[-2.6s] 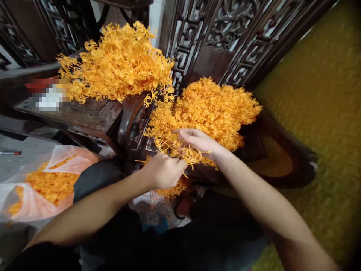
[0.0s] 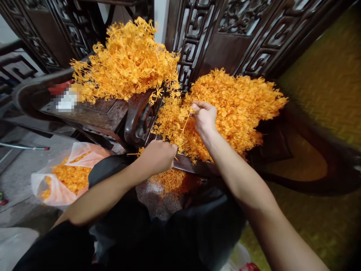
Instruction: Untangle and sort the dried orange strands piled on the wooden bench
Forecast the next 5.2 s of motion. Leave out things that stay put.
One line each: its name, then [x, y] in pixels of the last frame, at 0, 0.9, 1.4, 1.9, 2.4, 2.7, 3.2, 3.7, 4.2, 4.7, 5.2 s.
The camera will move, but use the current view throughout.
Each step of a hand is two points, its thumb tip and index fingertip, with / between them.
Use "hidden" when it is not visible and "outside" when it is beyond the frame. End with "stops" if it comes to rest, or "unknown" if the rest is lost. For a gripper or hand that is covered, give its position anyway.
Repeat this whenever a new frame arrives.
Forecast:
bunch of orange branched strands: [178, 139] [161, 134] [174, 144] [168, 138] [189, 157] [191, 160] [181, 169] [177, 158] [181, 171] [183, 172] [177, 151]
left hand: [169, 153]/[170, 154] [166, 142]/[162, 148] [171, 152]/[168, 156] [173, 151]/[169, 156] [180, 169]/[179, 169] [183, 174]/[183, 174] [173, 173]/[173, 175] [171, 167]/[169, 169] [170, 175]/[171, 177] [173, 176]/[172, 178] [168, 163]/[167, 164]

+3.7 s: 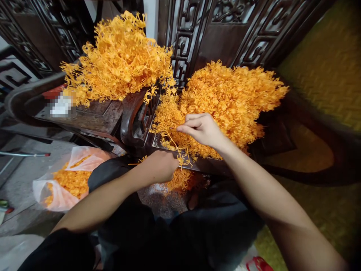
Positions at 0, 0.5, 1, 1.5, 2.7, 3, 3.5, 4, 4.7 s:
bunch of orange branched strands: [176, 157] [182, 169] [184, 170] [176, 149] [134, 116] [174, 154] [182, 163] [162, 131] [158, 146]
left hand: [171, 166]/[170, 168] [171, 174]/[172, 176] [174, 175]/[173, 177] [168, 162]/[167, 163] [150, 122]/[155, 128] [181, 155]/[178, 159] [186, 165]/[184, 167] [176, 142]/[171, 146] [165, 150]/[164, 156]
right hand: [178, 124]/[182, 133] [174, 148]/[169, 141] [180, 159]/[182, 156] [203, 112]/[202, 110] [186, 145]/[186, 115] [202, 146]/[190, 127] [239, 118]/[220, 113] [180, 110]/[174, 120] [205, 86]/[202, 89]

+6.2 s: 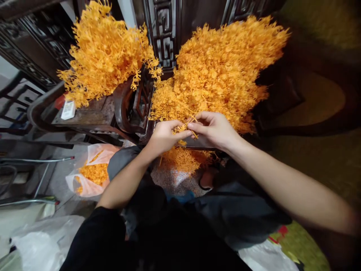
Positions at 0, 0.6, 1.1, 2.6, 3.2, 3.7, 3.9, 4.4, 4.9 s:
bunch of orange branched strands: [186, 132] [191, 127] [208, 122] [226, 110] [230, 106] [212, 111] [223, 104] [218, 112] [222, 118]
left hand: [191, 130]/[186, 129] [193, 112]/[187, 117] [171, 91]/[166, 91] [225, 119]/[216, 112] [180, 90]/[183, 84] [206, 104]/[202, 107] [175, 86]/[173, 90] [173, 97]/[172, 88] unknown
right hand: [188, 123]/[190, 121] [193, 115]/[195, 120] [216, 105]/[218, 107] [221, 94]/[225, 98] [239, 78]/[242, 81] [216, 86]/[217, 91] [237, 73]/[241, 78] [225, 90]/[227, 93] [229, 97]/[233, 99]

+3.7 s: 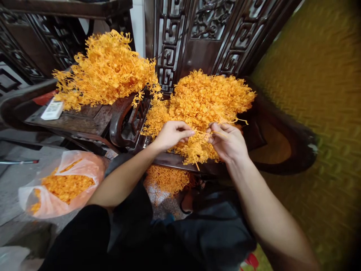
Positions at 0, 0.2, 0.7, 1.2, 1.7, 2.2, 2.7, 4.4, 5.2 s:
bunch of orange branched strands: [202, 143] [213, 140] [208, 145] [211, 151] [213, 150] [206, 150] [202, 144] [195, 132] [217, 117]
left hand: [197, 136]/[194, 137] [172, 113]/[170, 116] [168, 120]/[168, 112] unknown
right hand: [208, 125]/[208, 127] [225, 121]/[227, 123] [215, 130]/[215, 131] [218, 137]/[220, 138] [219, 135]/[222, 138] [215, 131]/[217, 133] [210, 127]/[209, 129] [186, 110]/[202, 116] [208, 83]/[224, 97]

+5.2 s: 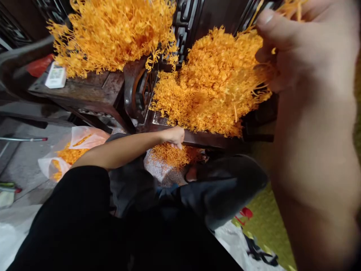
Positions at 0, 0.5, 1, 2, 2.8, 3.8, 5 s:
bunch of orange branched strands: [257, 68] [220, 109] [200, 107] [177, 105] [185, 108] [177, 105] [171, 108]
left hand: [186, 150]/[182, 144] [208, 79]/[214, 101] unknown
right hand: [261, 13]/[275, 36] [206, 118]/[202, 117] [204, 106]/[212, 82] [227, 27]/[215, 55] unknown

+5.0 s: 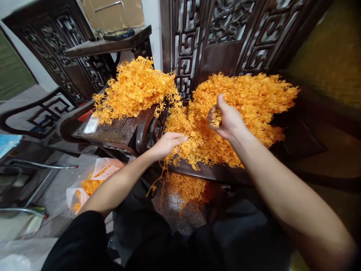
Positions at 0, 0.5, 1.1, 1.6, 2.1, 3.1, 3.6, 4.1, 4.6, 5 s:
bunch of orange branched strands: [178, 151] [172, 147] [181, 148] [171, 149] [181, 147] [160, 138] [171, 135] [178, 136] [185, 144] [188, 143]
left hand: [191, 136]/[180, 146] [180, 131]/[175, 140] [191, 141]/[182, 149] [177, 136]/[171, 145] [189, 135]/[181, 143] [165, 116]/[161, 126] [172, 122]/[168, 132] [180, 122]/[176, 128] [192, 132]/[192, 128] [198, 132]/[197, 132]
right hand: [226, 89]/[215, 109] [200, 102]/[200, 102] [197, 105]/[200, 110] [199, 116]/[200, 111] [194, 113]/[195, 124] [206, 120]/[206, 116] [183, 119]/[175, 119] [197, 110]/[190, 120] [216, 103]/[220, 110] [198, 128]/[200, 121]

